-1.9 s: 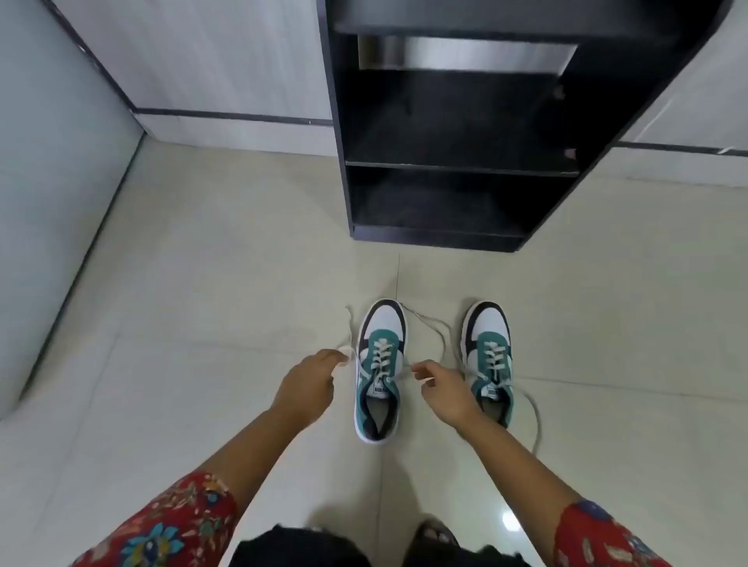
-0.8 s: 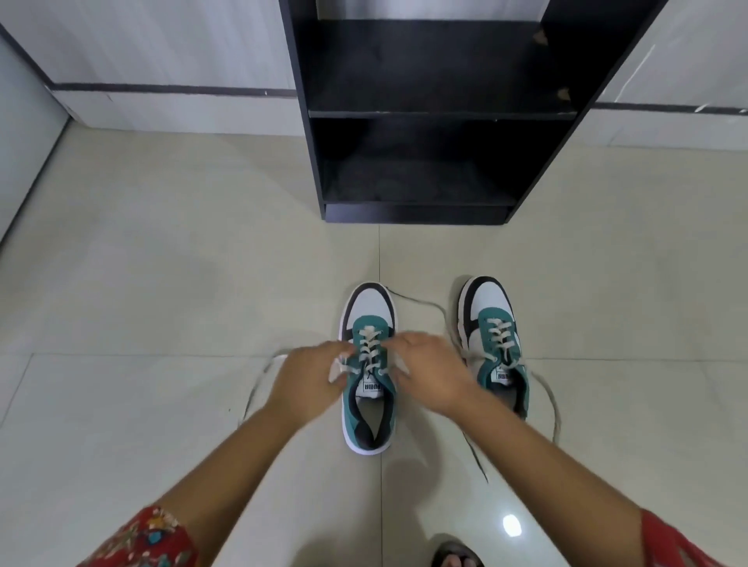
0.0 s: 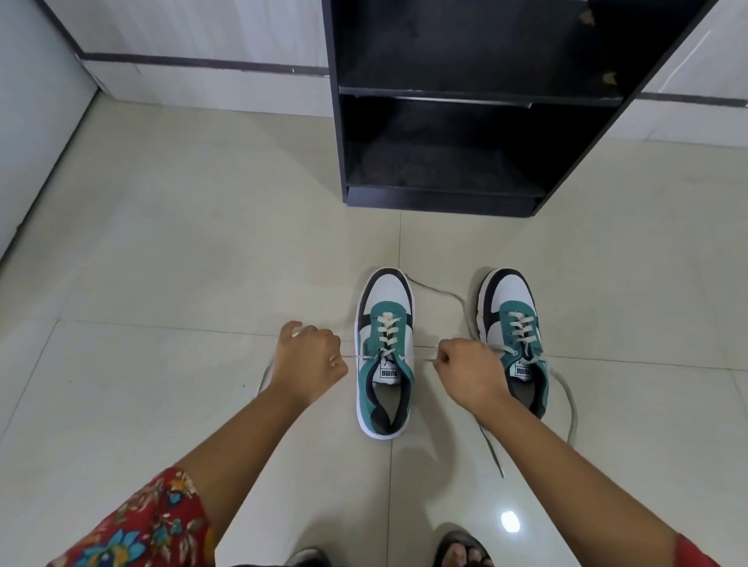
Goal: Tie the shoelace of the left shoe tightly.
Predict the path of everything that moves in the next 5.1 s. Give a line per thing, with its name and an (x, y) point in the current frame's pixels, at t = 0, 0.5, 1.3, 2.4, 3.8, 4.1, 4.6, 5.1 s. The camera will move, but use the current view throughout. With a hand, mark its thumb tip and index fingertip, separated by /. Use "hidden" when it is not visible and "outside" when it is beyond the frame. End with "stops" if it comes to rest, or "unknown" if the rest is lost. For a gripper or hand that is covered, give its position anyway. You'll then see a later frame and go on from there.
left hand: (331, 359)/(328, 368) (342, 346)/(340, 362) (382, 325)/(397, 325) (374, 325)/(365, 348) (373, 343)/(374, 342) (366, 351)/(366, 356) (354, 345)/(356, 355) (351, 294)/(367, 310)
right hand: (442, 352)/(442, 361) (426, 353)/(435, 364) (379, 341)/(370, 355) (394, 344)/(394, 346) (397, 358)/(405, 356) (413, 365)/(425, 377) (413, 369)/(417, 382) (415, 317)/(397, 325)

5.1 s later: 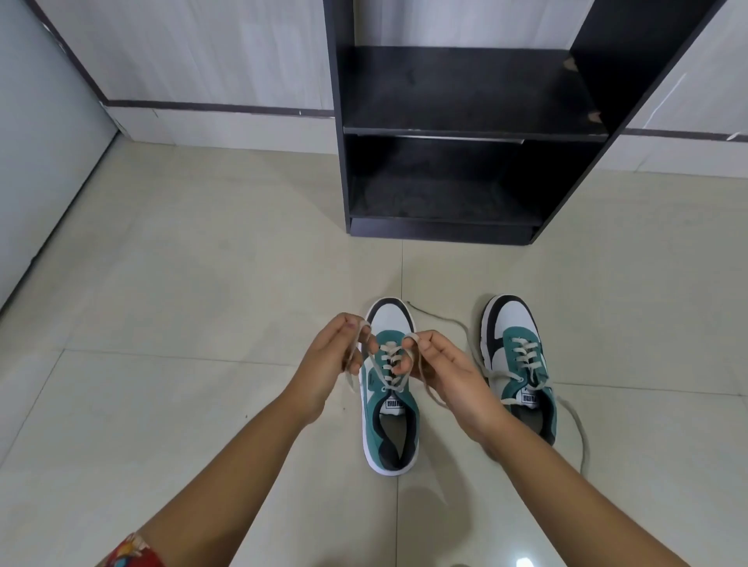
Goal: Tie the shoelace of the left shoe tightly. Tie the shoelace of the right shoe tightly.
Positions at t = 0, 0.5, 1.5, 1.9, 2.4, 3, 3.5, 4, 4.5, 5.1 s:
teal, white and black laced sneaker: (389, 386) (390, 387) (390, 385) (390, 385) (389, 384) (389, 385) (359, 376) stops
teal, white and black laced sneaker: (519, 374) (519, 374) (519, 374) (519, 374) (519, 374) (519, 374) (519, 374) (522, 382) (506, 383) (509, 383)
left hand: (355, 320)/(371, 336) (390, 361)/(393, 336) (394, 372)/(386, 369) (380, 361)/(367, 367) (332, 366)/(339, 369) (369, 370)/(355, 375) (342, 368)/(325, 351) (479, 383)/(479, 367) (486, 377)/(492, 374) (502, 373)/(497, 368)
right hand: (419, 342)/(401, 351) (400, 363)/(399, 356) (406, 342)/(410, 382) (427, 368)/(424, 382) (455, 373)/(462, 384) (397, 430)/(410, 383) (375, 410)/(382, 377) (526, 412)/(552, 380) (532, 386)/(529, 385) (525, 387)/(523, 385)

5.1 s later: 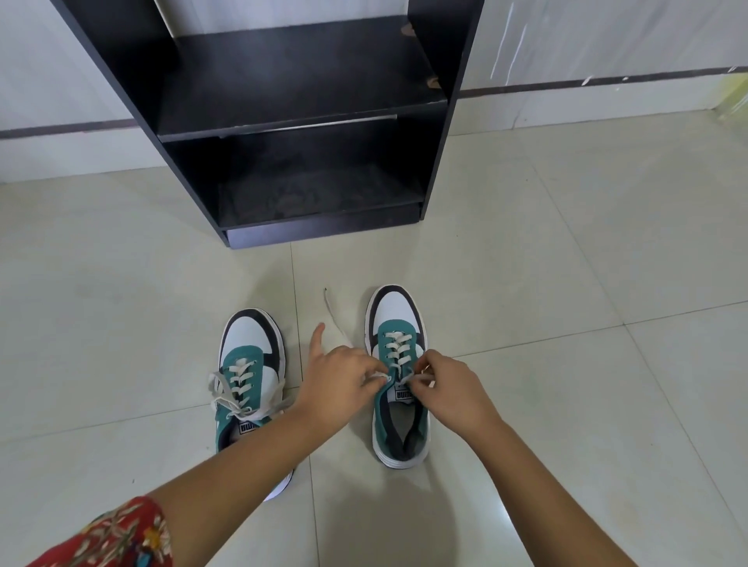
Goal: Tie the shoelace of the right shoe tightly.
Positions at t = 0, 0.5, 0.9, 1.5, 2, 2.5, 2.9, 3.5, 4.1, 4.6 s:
left hand: (387, 369)/(386, 363) (341, 371)/(336, 380) (344, 376)/(339, 372) (381, 363)/(383, 364) (400, 352)/(403, 353) (383, 348)/(374, 368) (378, 343)/(359, 370) (327, 369)/(322, 357) (351, 382)/(348, 379) (379, 376)/(382, 370)
right hand: (415, 376)/(415, 373) (448, 376)/(452, 386) (443, 384)/(446, 389) (420, 370)/(416, 374) (395, 371)/(386, 379) (399, 380)/(391, 349) (397, 371)/(397, 387) (466, 401)/(472, 395) (451, 418)/(455, 427) (405, 387)/(405, 382)

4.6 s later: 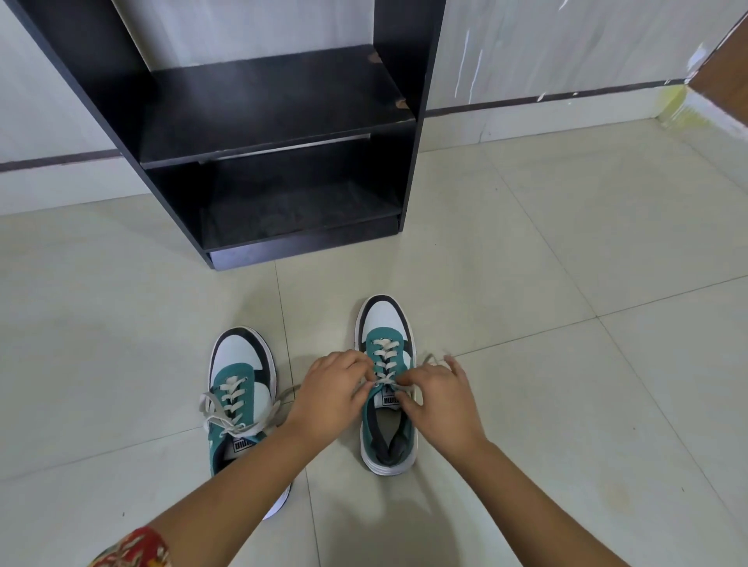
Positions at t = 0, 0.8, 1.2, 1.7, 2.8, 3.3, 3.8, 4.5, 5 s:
left hand: (370, 381)/(372, 375) (361, 396)/(360, 393) (350, 358)/(372, 371) (377, 374)/(393, 371) (364, 372)/(376, 367) (376, 371)/(370, 368) (378, 380)/(374, 374) (368, 367)/(363, 373) (341, 373)/(341, 383)
right hand: (395, 389)/(395, 385) (414, 380)/(419, 394) (401, 374)/(398, 390) (398, 372)/(401, 364) (391, 368)/(393, 368) (397, 363)/(404, 375) (378, 390)/(388, 392) (422, 386)/(407, 390) (430, 383)/(440, 395)

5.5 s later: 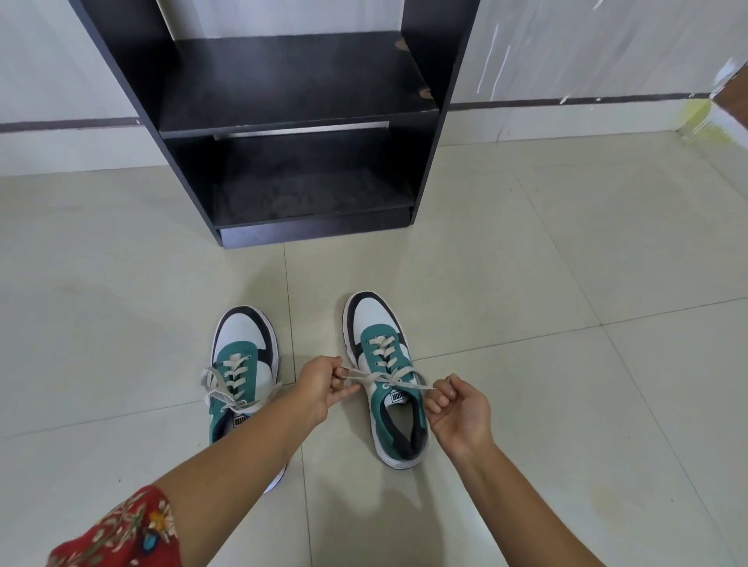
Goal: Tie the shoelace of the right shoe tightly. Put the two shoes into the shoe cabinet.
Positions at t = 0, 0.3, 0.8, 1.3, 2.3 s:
teal, white and black laced sneaker: (245, 395) (245, 395) (242, 401) (198, 329) outside
teal, white and black laced sneaker: (387, 379) (387, 379) (364, 378) (333, 317) outside
left hand: (342, 366)/(343, 367) (347, 381)/(335, 373) (270, 488)/(252, 454) (213, 450)/(184, 430) outside
right hand: (443, 381)/(456, 391) (430, 391)/(440, 380) (360, 447)/(375, 436) (338, 399)/(366, 390) outside

